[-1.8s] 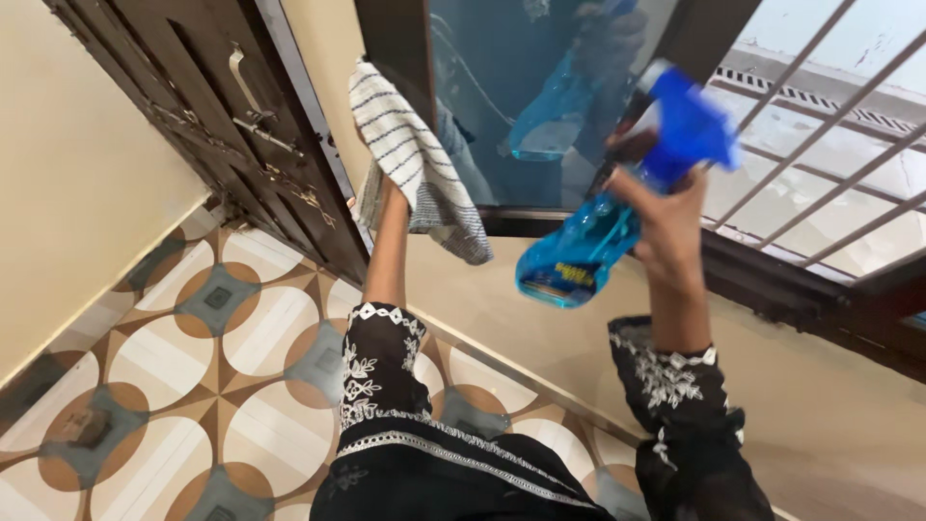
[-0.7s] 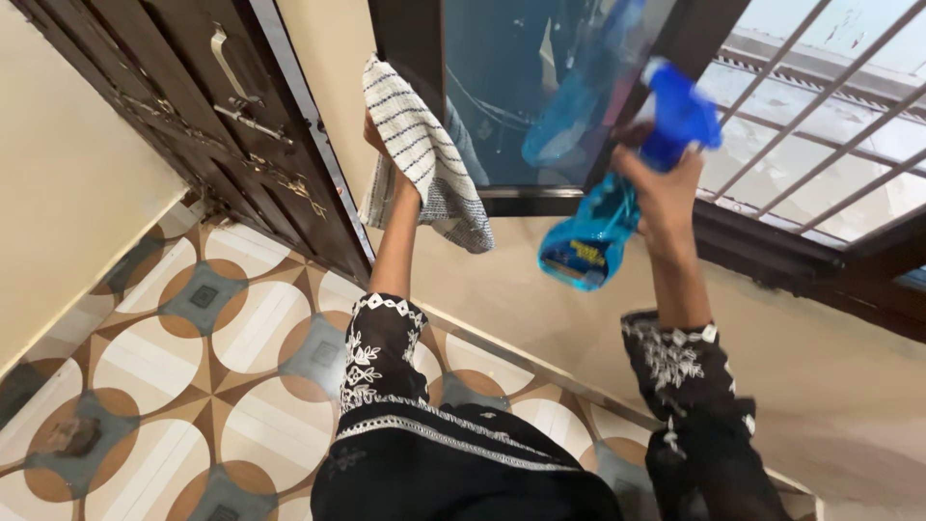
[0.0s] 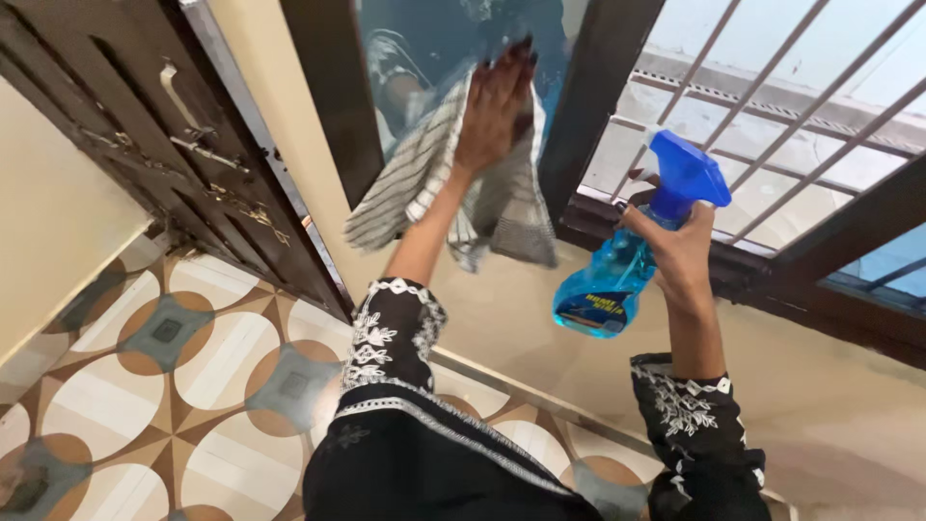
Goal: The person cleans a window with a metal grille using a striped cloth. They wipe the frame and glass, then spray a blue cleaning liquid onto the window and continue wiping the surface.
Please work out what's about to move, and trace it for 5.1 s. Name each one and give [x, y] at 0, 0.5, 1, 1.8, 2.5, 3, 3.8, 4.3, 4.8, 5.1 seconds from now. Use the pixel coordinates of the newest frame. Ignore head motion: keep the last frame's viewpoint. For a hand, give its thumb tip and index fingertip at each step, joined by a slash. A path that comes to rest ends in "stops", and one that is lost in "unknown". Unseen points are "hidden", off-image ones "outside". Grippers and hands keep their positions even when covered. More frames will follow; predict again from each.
striped white cloth: [466, 174] [463, 141] [460, 105] [455, 169] [451, 176] [463, 135] [480, 92] [493, 167] [491, 153] [483, 127]
blue spray bottle: [634, 243] [586, 234] [592, 165] [581, 215] [583, 242] [568, 248] [530, 284] [559, 305] stops
dark-framed glass window shutter: [463, 101] [472, 103] [481, 105] [489, 102] [489, 102] [489, 102] [511, 107] stops
right hand: [623, 209]/[639, 180] [577, 207]/[591, 175] [574, 132]/[596, 95] [568, 177]/[582, 159] [564, 215]/[581, 175] [551, 223]/[566, 186] [511, 259]/[522, 247] [552, 272]/[565, 266] [544, 279]/[558, 270] [546, 283]/[558, 263]

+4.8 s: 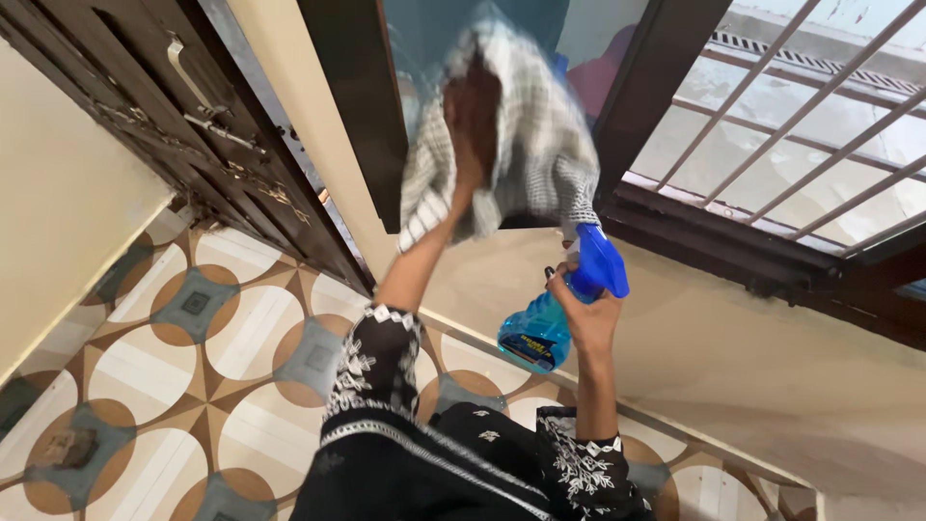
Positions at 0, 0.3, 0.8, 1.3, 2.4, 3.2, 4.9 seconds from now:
striped white cloth: [499, 137] [490, 109] [479, 201] [521, 113] [499, 157] [479, 173] [485, 175]
blue spray bottle: [560, 304] [561, 293] [558, 287] [557, 290] [765, 180] [748, 138] [741, 161]
dark-framed glass window shutter: [499, 109] [499, 109] [499, 109] [499, 109] [488, 108] [477, 102] [477, 102]
left hand: [464, 84]/[465, 70] [444, 103]/[447, 85] [455, 174]/[464, 154] [469, 48]/[485, 9] [470, 116]/[463, 92] [458, 134]/[444, 116] [466, 133]/[462, 116]
right hand: [553, 274]/[568, 264] [554, 278]/[568, 256] [551, 273]/[564, 256] [551, 279]/[565, 264] [764, 151]/[799, 135] [764, 86]/[837, 78] [726, 167]/[784, 155]

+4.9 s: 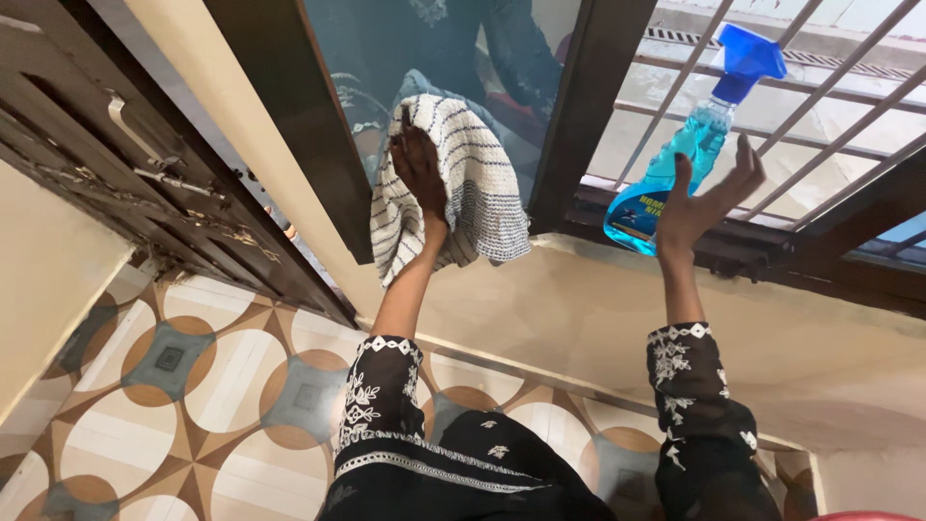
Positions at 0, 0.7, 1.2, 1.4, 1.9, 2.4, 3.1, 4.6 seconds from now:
striped white cloth: [449, 185] [399, 133] [417, 85] [428, 58] [442, 199] [423, 134] [454, 134] [452, 188]
blue spray bottle: [692, 149] [655, 123] stops
dark-framed glass window shutter: [434, 119] [425, 87] [420, 66] [416, 46] stops
left hand: [424, 145]/[418, 129] [406, 92]/[399, 46] unknown
right hand: [679, 156]/[731, 139] [427, 154]/[428, 96] unknown

